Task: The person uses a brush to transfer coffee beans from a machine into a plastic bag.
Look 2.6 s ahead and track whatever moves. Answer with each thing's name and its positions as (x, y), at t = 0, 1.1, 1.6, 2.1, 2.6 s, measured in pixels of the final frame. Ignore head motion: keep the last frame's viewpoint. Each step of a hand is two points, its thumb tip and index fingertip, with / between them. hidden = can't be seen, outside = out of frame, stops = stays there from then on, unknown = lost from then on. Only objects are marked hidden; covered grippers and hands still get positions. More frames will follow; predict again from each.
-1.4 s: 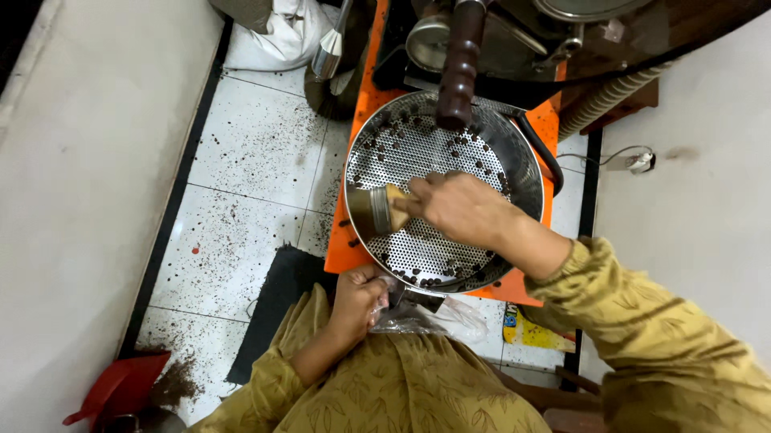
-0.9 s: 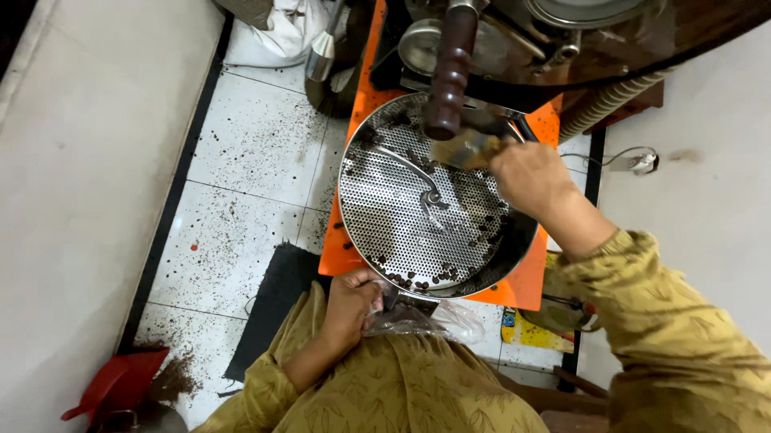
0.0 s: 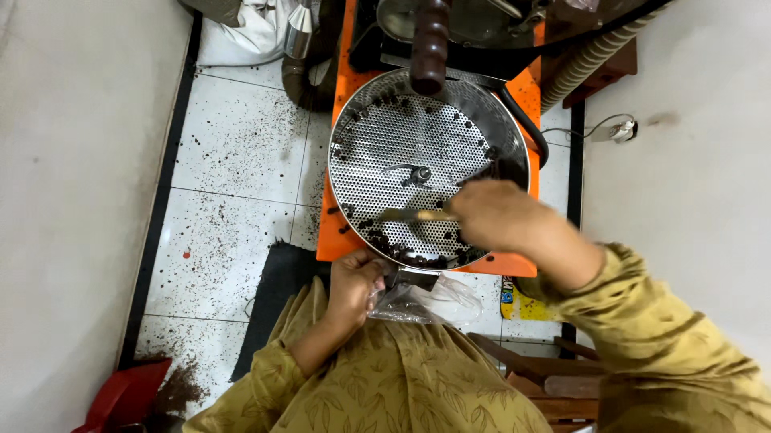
wooden-handled brush: (417, 215) (420, 181) (454, 135) (436, 249) (437, 235)
right hand: (475, 231)/(470, 232) (487, 198)/(452, 185) (481, 157)/(481, 160) (482, 237)/(476, 254) (483, 226)/(482, 238)

